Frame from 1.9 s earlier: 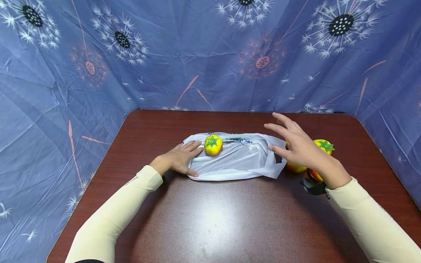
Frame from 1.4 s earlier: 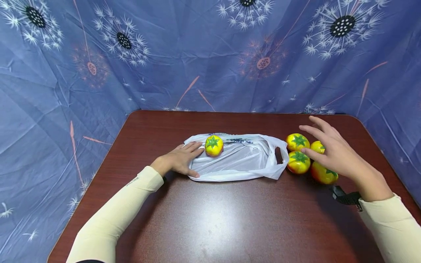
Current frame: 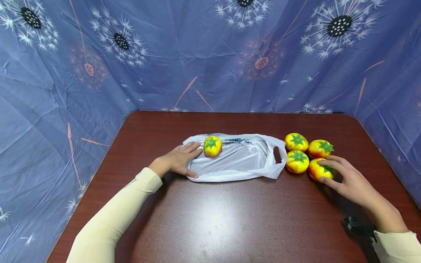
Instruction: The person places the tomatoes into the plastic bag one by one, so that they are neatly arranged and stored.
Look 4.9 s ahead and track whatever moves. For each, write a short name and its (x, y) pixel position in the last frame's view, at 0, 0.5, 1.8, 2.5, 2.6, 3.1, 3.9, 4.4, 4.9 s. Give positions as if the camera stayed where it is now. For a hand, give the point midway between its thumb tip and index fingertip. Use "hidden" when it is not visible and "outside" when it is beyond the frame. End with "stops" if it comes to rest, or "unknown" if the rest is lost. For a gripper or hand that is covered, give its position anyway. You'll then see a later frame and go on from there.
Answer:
yellow-red tomato: (322, 170) (322, 170) (324, 170) (328, 163) (326, 161) (317, 149) (291, 140) (267, 138) (252, 140)
right hand: (325, 172) (324, 173) (324, 173) (329, 168) (328, 166) (317, 155) (292, 147) (269, 144) (254, 146)

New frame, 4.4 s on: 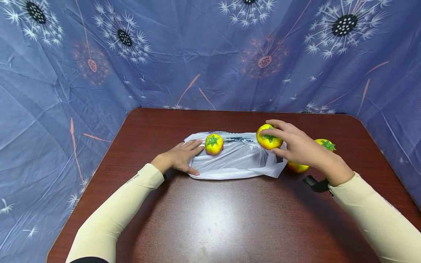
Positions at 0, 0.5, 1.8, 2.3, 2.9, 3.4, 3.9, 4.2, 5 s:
yellow-red tomato: (269, 137) (254, 139) (237, 144) stops
right hand: (271, 143) (255, 145) (238, 149) (235, 149) (234, 147) (234, 147) (242, 143) (259, 136) (308, 126)

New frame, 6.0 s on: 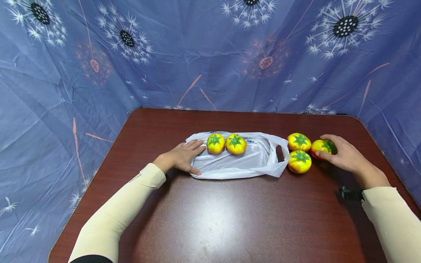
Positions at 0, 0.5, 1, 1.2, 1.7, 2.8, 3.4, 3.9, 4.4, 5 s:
yellow tomato with large red patch: (322, 150) (321, 149) (319, 147) (319, 148) (321, 146) (323, 135) (316, 129) (298, 127) (275, 130) (258, 139)
right hand: (323, 144) (324, 149) (319, 148) (320, 147) (322, 146) (326, 136) (319, 130) (301, 130) (278, 134) (260, 142)

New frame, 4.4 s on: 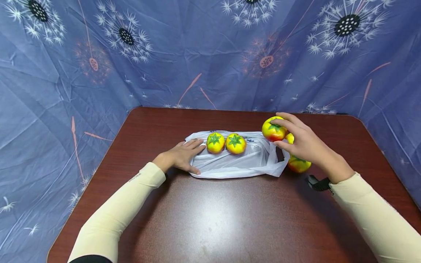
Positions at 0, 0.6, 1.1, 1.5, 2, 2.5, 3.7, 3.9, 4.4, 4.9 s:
yellow tomato with large red patch: (275, 129) (258, 138) (257, 142) (258, 145) stops
right hand: (278, 134) (260, 141) (260, 143) (262, 148) (259, 151) (259, 148) (259, 146) (258, 146) (263, 146) (279, 143)

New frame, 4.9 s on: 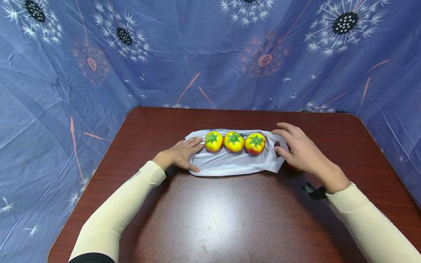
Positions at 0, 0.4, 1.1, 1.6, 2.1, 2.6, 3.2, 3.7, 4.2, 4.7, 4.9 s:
yellow-red tomato: (295, 165) (295, 165) (295, 165) (296, 159) (296, 159) (295, 159) (295, 160) (294, 160) (293, 160) (297, 156) (300, 151)
right hand: (278, 141) (304, 142) (303, 159) (299, 159) (301, 162) (301, 162) (298, 163) (294, 162) (294, 163) (297, 159) (300, 155)

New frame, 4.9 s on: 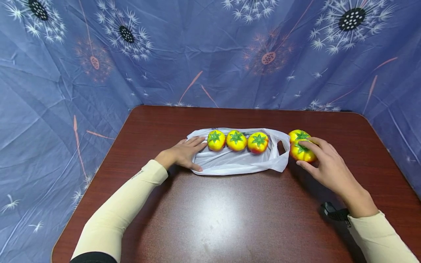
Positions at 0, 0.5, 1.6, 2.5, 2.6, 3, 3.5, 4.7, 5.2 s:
yellow-red tomato: (304, 151) (305, 147) (276, 143) (239, 152) (236, 152) (232, 155) (230, 159) (227, 158) (225, 156)
right hand: (304, 155) (305, 152) (276, 148) (239, 157) (236, 158) (231, 160) (230, 163) (232, 162) (229, 160)

